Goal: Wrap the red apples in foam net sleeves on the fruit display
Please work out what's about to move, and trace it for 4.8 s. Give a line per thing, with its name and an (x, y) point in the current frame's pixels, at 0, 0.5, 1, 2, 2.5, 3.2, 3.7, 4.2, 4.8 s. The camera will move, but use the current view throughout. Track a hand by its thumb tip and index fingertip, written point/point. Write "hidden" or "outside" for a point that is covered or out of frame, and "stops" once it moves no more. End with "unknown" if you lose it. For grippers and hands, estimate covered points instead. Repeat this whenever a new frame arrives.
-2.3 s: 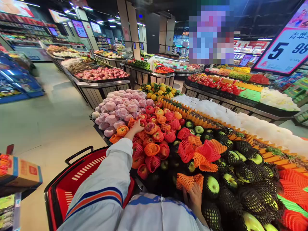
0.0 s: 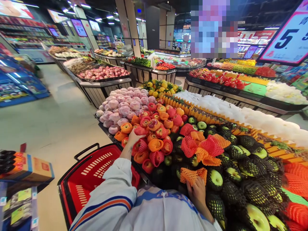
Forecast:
orange foam net sleeve: (193, 176) (193, 176) (193, 174) (199, 178) (198, 177) (198, 177) (197, 176) (205, 176) (199, 182)
red apple: hidden hidden hidden hidden (175, 131) (177, 127) (178, 119) (178, 119) (188, 167)
left hand: (146, 134)/(139, 127) (142, 132)/(136, 128) (156, 127)/(155, 122) (182, 131)/(181, 127) (176, 132)/(178, 129) (173, 131)/(179, 127) (182, 119)/(179, 115) (182, 115)/(182, 118) (184, 160)/(186, 156)
right hand: (188, 180)/(187, 182) (188, 180)/(186, 183) (188, 177)/(187, 181) (198, 183)/(195, 180) (198, 183)/(193, 179) (198, 182)/(193, 179) (197, 182)/(193, 180) (206, 185)/(200, 179) (200, 188)/(197, 190)

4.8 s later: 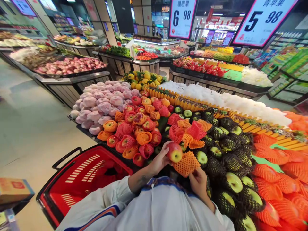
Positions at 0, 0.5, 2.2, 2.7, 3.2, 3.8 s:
orange foam net sleeve: (186, 164) (187, 166) (188, 169) (189, 171) (185, 172) (184, 172)
red apple: (175, 153) (176, 158) (187, 164) (189, 166) (183, 171) (182, 171)
left hand: (170, 147)/(173, 143) (180, 166)/(177, 150) (178, 163)/(177, 166) (180, 169)/(180, 169) (183, 191)/(188, 161) (181, 188)/(186, 161)
right hand: (188, 169)/(185, 171) (182, 173)/(180, 170) (191, 175)/(190, 161) unknown

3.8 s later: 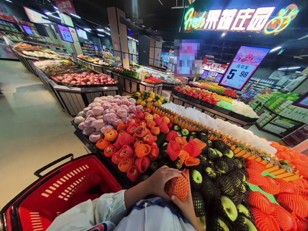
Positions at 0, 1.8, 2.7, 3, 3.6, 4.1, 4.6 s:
orange foam net sleeve: (179, 187) (186, 177) stops
red apple: (177, 187) (186, 176) stops
right hand: (176, 196)/(182, 174) (179, 177)/(190, 171) stops

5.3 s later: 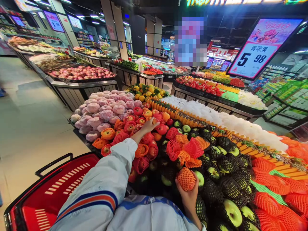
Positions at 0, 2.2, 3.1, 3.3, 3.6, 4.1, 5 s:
orange foam net sleeve: (186, 179) (189, 185) (153, 128) stops
red apple: (186, 178) (190, 183) (153, 128) stops
red apple in orange foam net: hidden (138, 130) (138, 130) (138, 130) (139, 129) (140, 128) (142, 123)
right hand: (177, 180)/(190, 173) (193, 189)/(184, 180) (201, 180)/(187, 171) (200, 180)/(187, 171) (200, 180)/(187, 171) stops

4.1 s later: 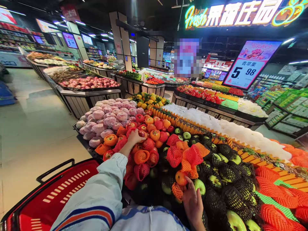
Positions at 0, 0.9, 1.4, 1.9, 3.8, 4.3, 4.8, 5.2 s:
red-orange apple: (181, 178) (181, 178) (181, 178) (183, 179) (185, 191) (181, 183) (181, 182) (185, 191)
red foam net sleeve: hidden hidden hidden hidden (184, 190) (181, 181) (181, 180) (185, 190)
left hand: (146, 139)/(138, 131) (147, 134)/(142, 123) (141, 141)/(142, 127) (140, 139)/(135, 126) (183, 180)/(180, 180) (179, 173)/(180, 173) (176, 167)/(180, 176) (186, 184)/(187, 186)
right hand: (199, 187)/(187, 177) (198, 186)/(187, 178) (197, 186)/(187, 178) (183, 188)/(187, 182) unknown

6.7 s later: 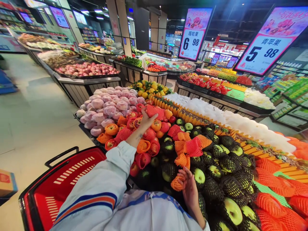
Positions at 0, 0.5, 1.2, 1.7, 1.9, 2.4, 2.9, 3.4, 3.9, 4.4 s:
red-orange apple: (153, 112) (160, 115) stops
red foam net sleeve: (153, 112) (160, 115) stops
red-yellow apple: (165, 127) (165, 127) (165, 127) (165, 127) (165, 127) (167, 125) (170, 123) (171, 117) (171, 125) (172, 182)
orange foam net sleeve: (178, 183) (178, 183) (178, 182) (178, 183) (178, 182) (177, 182) (177, 182) (178, 182) (181, 182) (185, 182)
left hand: (158, 115)/(150, 108) (149, 121)/(146, 112) (160, 117)/(157, 111) (167, 127)/(167, 124) (170, 126)/(168, 124) (172, 127)/(171, 125) (173, 126)/(172, 122) (171, 117)/(170, 112) (164, 118)/(172, 125) (175, 186)/(175, 183)
right hand: (192, 174)/(184, 168) (192, 175)/(184, 169) (190, 175)/(183, 169) (188, 174)/(183, 169) (188, 175)/(183, 169) (188, 174)/(183, 169) (187, 174)/(182, 169) (187, 174)/(182, 169) (195, 174)/(189, 168) (190, 178)/(191, 173)

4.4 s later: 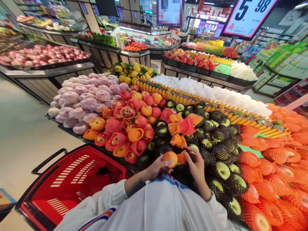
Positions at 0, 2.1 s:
red-yellow apple: (169, 160) (165, 153)
left hand: (173, 162)/(173, 160) (164, 150)/(170, 148)
right hand: (185, 153)/(187, 148) (187, 168)/(188, 174)

